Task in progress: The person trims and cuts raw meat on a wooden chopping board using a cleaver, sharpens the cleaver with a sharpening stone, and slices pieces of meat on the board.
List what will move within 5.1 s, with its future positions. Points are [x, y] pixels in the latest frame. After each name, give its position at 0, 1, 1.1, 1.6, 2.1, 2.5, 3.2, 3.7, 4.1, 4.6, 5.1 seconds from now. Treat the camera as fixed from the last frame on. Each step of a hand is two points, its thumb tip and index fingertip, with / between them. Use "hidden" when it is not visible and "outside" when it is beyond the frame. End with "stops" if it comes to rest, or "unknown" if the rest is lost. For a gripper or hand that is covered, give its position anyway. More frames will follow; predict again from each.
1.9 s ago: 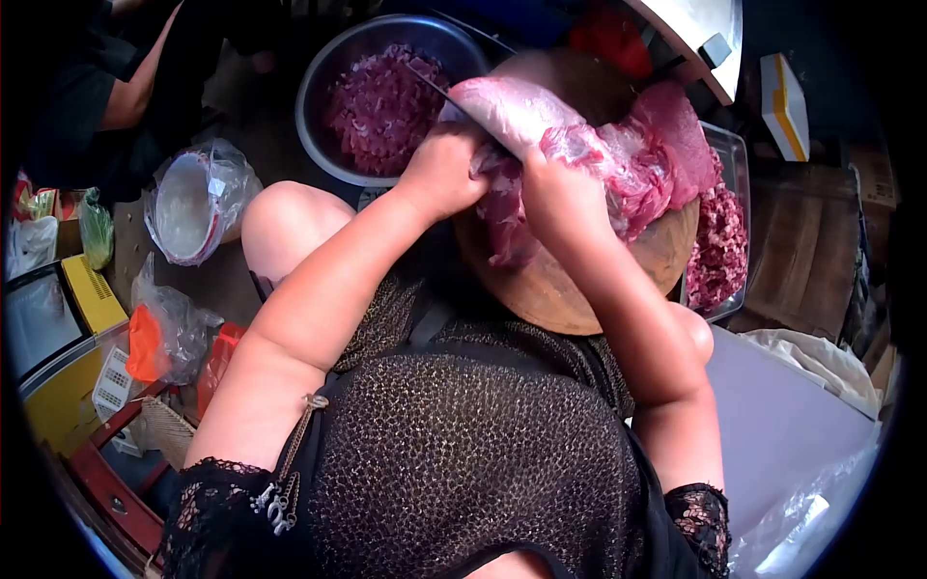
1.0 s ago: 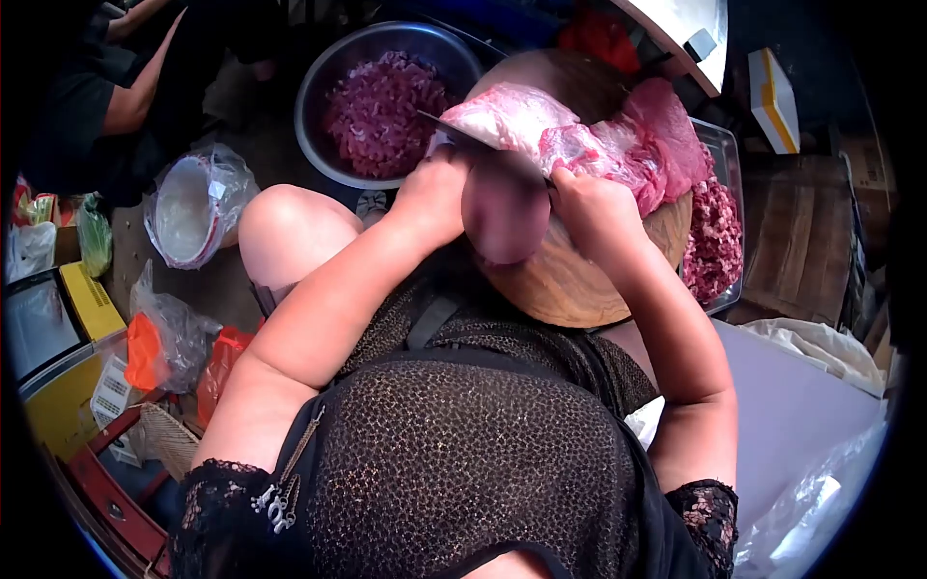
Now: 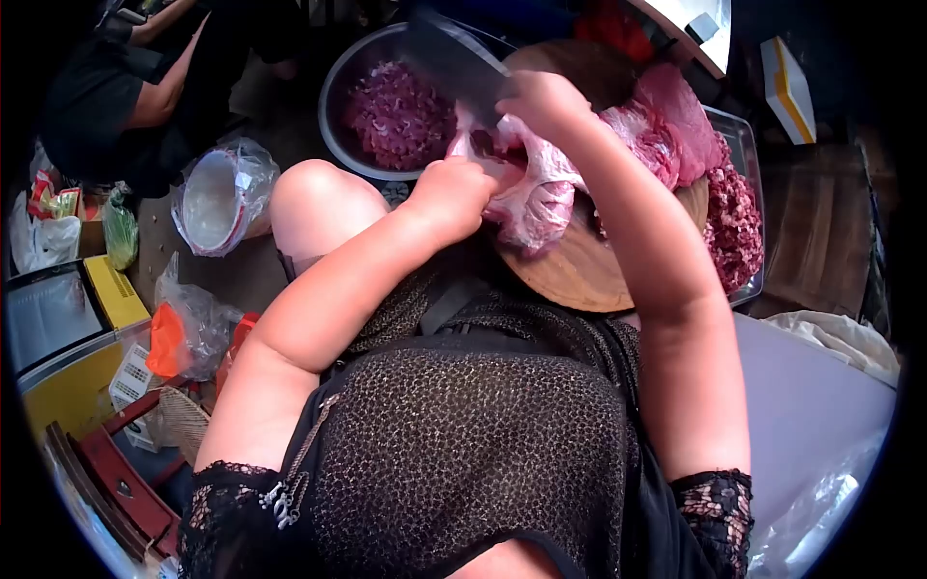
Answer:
cleaver with wooden handle: [456, 65] [455, 142] [434, 141] [526, 135] [525, 168] [586, 194] [676, 219] [680, 255] [623, 206] [606, 264] [726, 191]
large slab of raw meat: [616, 145] [600, 136] [605, 140] [598, 136] [583, 140] [602, 156] [652, 169] [619, 172] [648, 166] stops
fatty chunk of raw meat: hidden hidden hidden hidden hidden hidden hidden hidden [484, 186] [527, 101] outside
left hand: [482, 204]/[496, 193] [483, 218]/[506, 210] [483, 223]/[505, 212] [476, 236]/[499, 229] [478, 242]/[493, 242] [459, 240]/[473, 237] [729, 44]/[736, 29] [514, 199]/[519, 185] [483, 224]/[483, 202] [516, 87]/[508, 39] unknown
right hand: [507, 108]/[514, 92] [530, 164]/[542, 156] [509, 155]/[520, 144] [592, 182]/[602, 170] [594, 182]/[603, 179] [633, 230]/[646, 225] [659, 271]/[660, 280] [657, 317]/[654, 314] [631, 309]/[643, 283] [631, 322]/[636, 322] [715, 250]/[710, 263]

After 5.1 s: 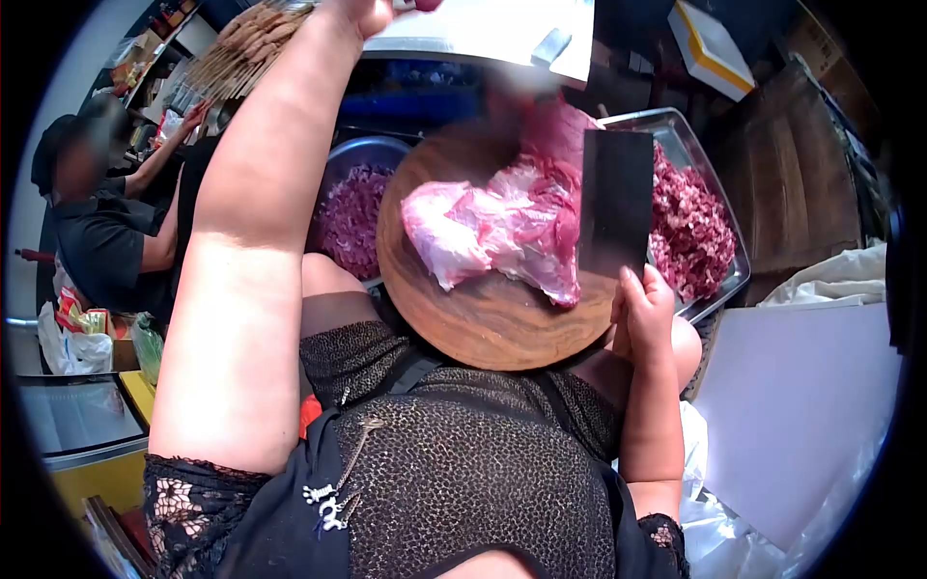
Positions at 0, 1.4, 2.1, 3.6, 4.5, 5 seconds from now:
cleaver with wooden handle: [616, 204] [598, 222] [475, 261] [455, 217] [460, 234] [571, 246]
large slab of raw meat: [514, 217] [496, 232] [517, 215] [515, 206] [548, 189] [548, 189]
long flap of raw meat: hidden hidden hidden hidden [453, 301] [437, 12]
left hand: outside [421, 259]/[417, 248] [444, 271]/[437, 247] [450, 255]/[451, 236] [455, 305]/[454, 288] outside
right hand: [624, 270]/[624, 285] [600, 281]/[603, 286] [500, 317]/[513, 318] [487, 261]/[497, 265] [496, 279]/[501, 275] [593, 307]/[592, 311]

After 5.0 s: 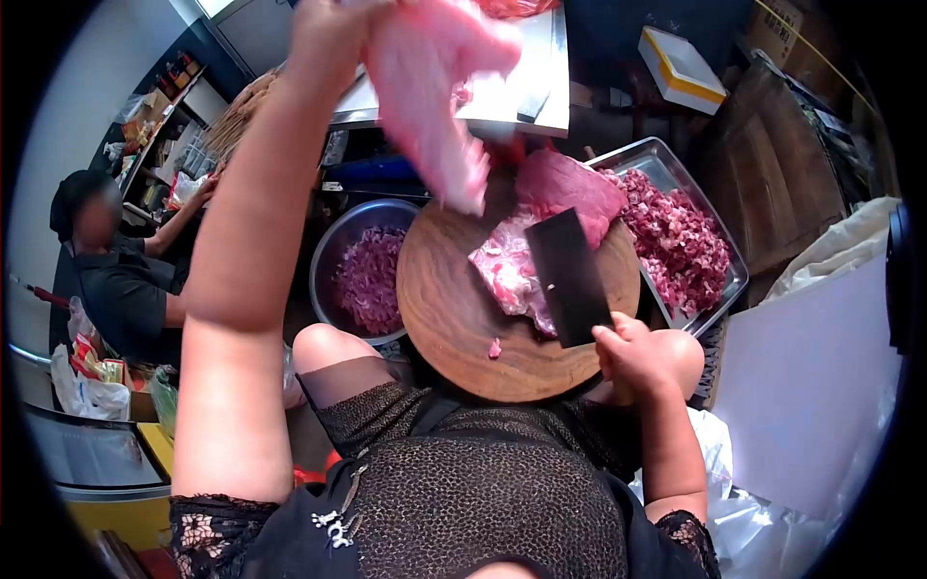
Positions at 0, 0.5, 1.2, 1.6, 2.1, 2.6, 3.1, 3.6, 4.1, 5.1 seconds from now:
cleaver with wooden handle: [569, 278] [637, 246] [642, 260] [633, 266] [599, 285] [597, 282] [582, 276] [510, 262] [463, 223] [500, 269]
large slab of raw meat: [539, 224] [539, 224] [523, 236] [514, 237] [514, 237] [519, 241] [505, 251] [529, 240] [530, 227] [540, 219]
left hand: outside [480, 258]/[452, 281] [468, 251]/[465, 240] [501, 359]/[504, 350] [437, 255]/[420, 264] [471, 272]/[473, 250] [492, 298]/[485, 269] [482, 281]/[478, 266] [491, 297]/[490, 275] [483, 310]/[481, 292]
right hand: [595, 328]/[595, 333] [640, 288]/[642, 295] [640, 297]/[641, 301] [633, 302]/[634, 307] [605, 321]/[612, 326] [599, 326]/[604, 330] [590, 327]/[592, 331] [542, 304]/[550, 303] [490, 249]/[505, 251] [542, 307]/[555, 307]

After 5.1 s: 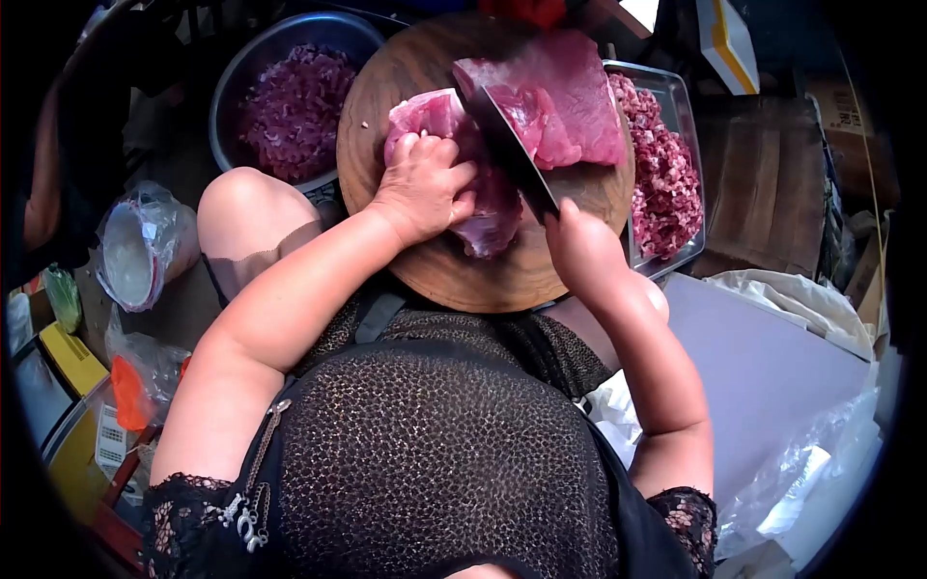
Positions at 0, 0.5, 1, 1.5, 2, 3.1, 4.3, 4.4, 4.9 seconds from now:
cleaver with wooden handle: [507, 149] [524, 164] [591, 215] [544, 207] [669, 161] [706, 170] [615, 147] [572, 144] [504, 193]
large slab of raw meat: [555, 101] [555, 101] [555, 101] [555, 101] [555, 101] [564, 109] [489, 149] [471, 150] [502, 153]
thick marbled cut of raw meat: [466, 177] [456, 182] [459, 198] [443, 221] [760, 33] hidden hidden hidden hidden
left hand: [468, 195]/[471, 171] [424, 188]/[417, 166] [410, 169]/[407, 131] [358, 205]/[343, 177] unknown
right hand: [551, 219]/[564, 224] [570, 225]/[569, 226] [613, 284]/[616, 283] [579, 258]/[588, 256] [659, 207]/[652, 221] [687, 204]/[681, 212] [618, 215]/[612, 221] [590, 224]/[587, 207] [549, 265]/[552, 255]

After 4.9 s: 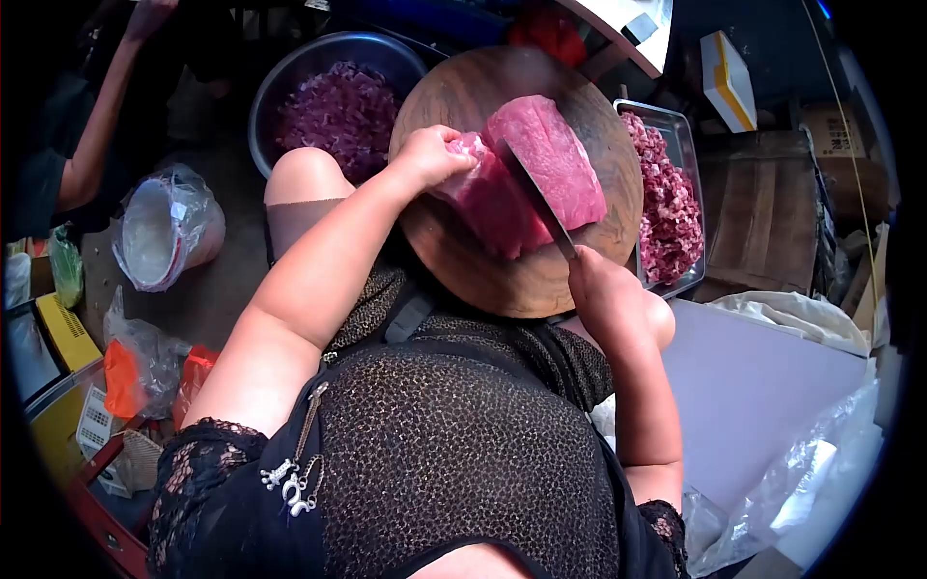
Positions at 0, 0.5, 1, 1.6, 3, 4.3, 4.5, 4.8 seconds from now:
cleaver with wooden handle: [539, 200] [510, 134] [495, 133] [549, 69] [529, 104] [531, 175] [555, 229] [524, 172]
large slab of raw meat: [530, 174] [531, 169] [535, 159] [529, 183] [552, 189] [566, 161] stops
left hand: [471, 160]/[456, 142] [468, 167]/[460, 154] [471, 169]/[459, 159] [441, 164]/[441, 147] [490, 239]/[511, 219] [477, 213]/[496, 189] [474, 204]/[489, 185] [487, 231]/[500, 218]
right hand: [576, 262]/[577, 255] [542, 197]/[550, 197] [536, 190]/[548, 197] [549, 100]/[552, 110] [547, 138]/[547, 151] [565, 230]/[565, 228] [586, 285]/[588, 286] [555, 233]/[551, 234]

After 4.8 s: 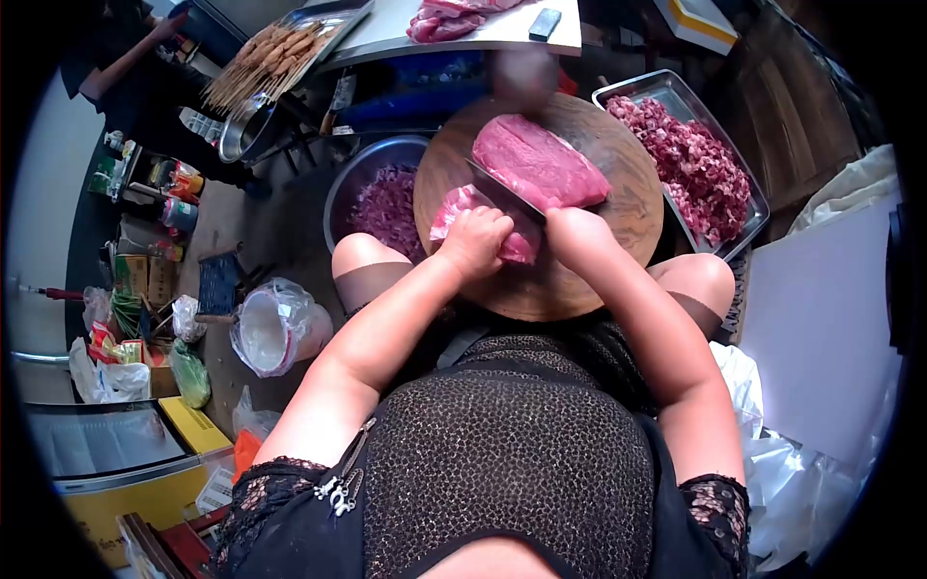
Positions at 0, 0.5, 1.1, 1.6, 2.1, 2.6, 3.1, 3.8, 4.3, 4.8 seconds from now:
cleaver with wooden handle: [505, 191] [558, 224] [633, 114] [659, 126] [642, 141] [648, 148] [647, 153] [638, 151] [571, 158] [644, 155]
large slab of raw meat: [540, 164] [540, 164] [540, 164] [549, 174] [554, 177] [551, 169] [575, 138] [583, 169] [499, 172] [526, 203]
short cut of raw meat: [484, 226] [403, 166] outside [485, 18] hidden hidden hidden hidden hidden hidden
left hand: [500, 250]/[503, 235] [390, 157]/[383, 135] [501, 17]/[489, 4] [497, 122]/[475, 113] [532, 225]/[535, 213] [545, 225]/[574, 189] [569, 106]/[560, 96] [554, 162]/[557, 149] [419, 170]/[430, 141] [518, 208]/[513, 188]
right hand: [554, 228]/[557, 232] [601, 256]/[609, 262] [647, 154]/[651, 166] [668, 161]/[668, 171] [651, 175]/[652, 184] [656, 180]/[657, 189] [652, 182]/[653, 192] [649, 187]/[649, 194] [598, 200]/[603, 207] [652, 191]/[654, 198]

